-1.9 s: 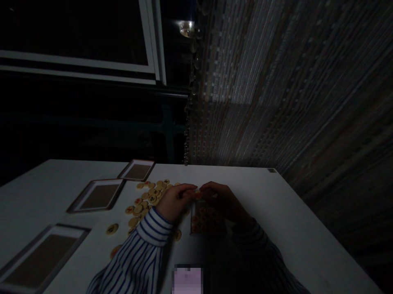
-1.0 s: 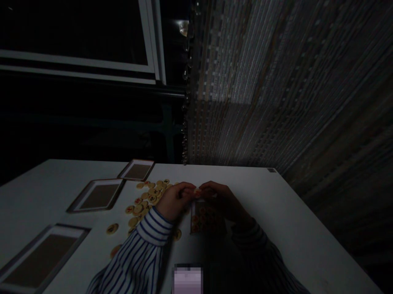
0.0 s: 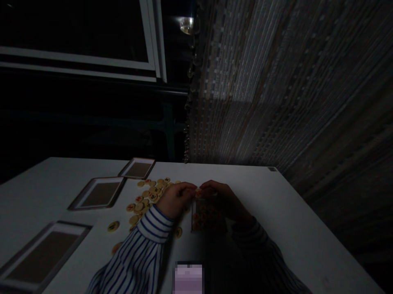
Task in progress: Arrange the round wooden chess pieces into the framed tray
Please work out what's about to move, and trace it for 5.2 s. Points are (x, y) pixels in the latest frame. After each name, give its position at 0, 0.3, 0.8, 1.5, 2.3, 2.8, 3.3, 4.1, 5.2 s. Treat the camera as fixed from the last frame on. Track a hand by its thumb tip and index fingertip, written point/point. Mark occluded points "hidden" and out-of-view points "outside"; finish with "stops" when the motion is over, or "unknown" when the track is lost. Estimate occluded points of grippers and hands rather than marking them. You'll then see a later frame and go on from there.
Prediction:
left hand: (196, 192)/(198, 191) (196, 193)/(198, 190) (194, 191)/(197, 192) (193, 193)/(196, 193) (189, 199)/(194, 198) (189, 199)/(192, 197) (188, 198)/(192, 198) (189, 199)/(193, 198) (185, 194)/(187, 190)
right hand: (201, 194)/(200, 191) (202, 193)/(199, 189) (199, 195)/(195, 193) (197, 197)/(195, 196) (199, 203)/(202, 205) (199, 206)/(203, 208) (199, 206)/(203, 208) (199, 211)/(202, 209) (209, 196)/(205, 191)

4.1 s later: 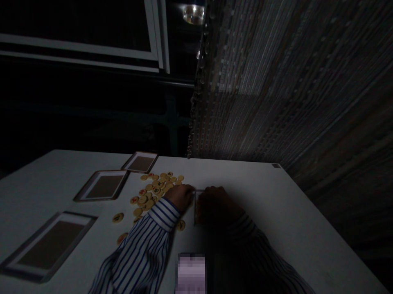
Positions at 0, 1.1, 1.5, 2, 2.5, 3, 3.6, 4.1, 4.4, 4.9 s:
left hand: (192, 193)/(195, 192) (188, 188)/(190, 185) (178, 194)/(179, 193) (168, 208)/(170, 206) (169, 210)/(170, 210) (169, 211)/(171, 208) (163, 208)/(165, 204) (121, 193)/(124, 189) (113, 199)/(119, 194) (113, 200)/(121, 194)
right hand: (202, 205)/(205, 204) (212, 191)/(208, 185) (211, 191)/(207, 186) (213, 197)/(208, 193) (213, 216)/(213, 207) (214, 217)/(213, 210) (217, 214)/(215, 207) unknown

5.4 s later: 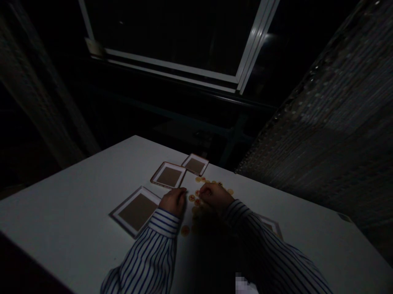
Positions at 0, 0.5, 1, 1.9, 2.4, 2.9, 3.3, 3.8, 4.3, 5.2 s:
round wooden chess piece with red character: (198, 193) (195, 194) (194, 196) (189, 193) (200, 198) (220, 206) (233, 210) (245, 210) (244, 214) (249, 218)
left hand: (183, 195)/(186, 190) (196, 198)/(194, 192) (195, 199)/(196, 192) (191, 196)/(190, 190) (205, 202)/(200, 194) (226, 212)/(221, 202) (240, 216)/(234, 205) (252, 215)/(246, 205) (251, 220)/(243, 209) (256, 225)/(248, 216)
right hand: (201, 195)/(200, 195) (198, 192)/(197, 193) (196, 192)/(195, 193) (206, 191)/(205, 191) (231, 197)/(227, 196) (254, 206)/(248, 203) (262, 215)/(255, 211) (272, 220)/(263, 214) (269, 220)/(261, 214) (256, 216)/(251, 217)

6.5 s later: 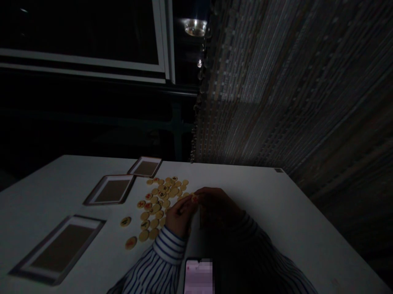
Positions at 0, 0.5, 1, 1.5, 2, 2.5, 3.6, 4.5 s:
round wooden chess piece with red character: (195, 198) (194, 199) (195, 199) (194, 198) (194, 198) (194, 198) (200, 196) (207, 196)
right hand: (199, 199)/(194, 197) (198, 200)/(195, 199) (197, 199)/(196, 199) (197, 198)/(195, 198) (197, 201)/(193, 196) (196, 203)/(192, 198) (200, 197)/(200, 194) (208, 197)/(209, 198)

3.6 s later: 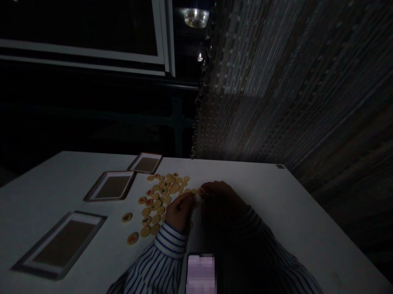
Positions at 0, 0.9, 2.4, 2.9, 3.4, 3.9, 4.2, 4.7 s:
left hand: (192, 197)/(192, 194) (195, 202)/(196, 198) (203, 217)/(207, 205) stops
right hand: (202, 193)/(201, 191) (210, 193)/(211, 195) (206, 197)/(208, 199) (205, 199)/(207, 200) stops

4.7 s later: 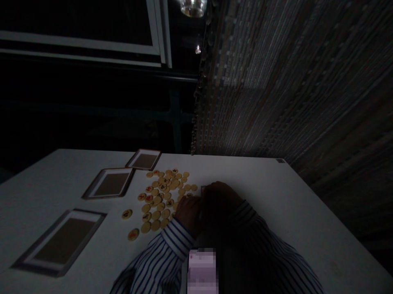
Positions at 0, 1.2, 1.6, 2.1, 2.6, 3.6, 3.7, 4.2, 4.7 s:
round wooden chess piece with red character: (142, 197) (142, 197) (142, 197) hidden hidden (144, 194) (144, 195) (141, 196) (132, 193)
left hand: (204, 214)/(206, 201) (191, 198)/(192, 196) (194, 200)/(195, 201) (137, 186)/(140, 185) (136, 196)/(137, 187) (144, 200)/(147, 190) (144, 200)/(147, 190) (141, 198)/(143, 188) (135, 194)/(135, 187)
right hand: (206, 196)/(209, 196) (220, 178)/(215, 175) (221, 177)/(215, 174) (214, 181)/(209, 178) (182, 180)/(180, 180) (154, 196)/(151, 193) (155, 195)/(151, 192) (156, 193)/(153, 191) (152, 191)/(147, 188)

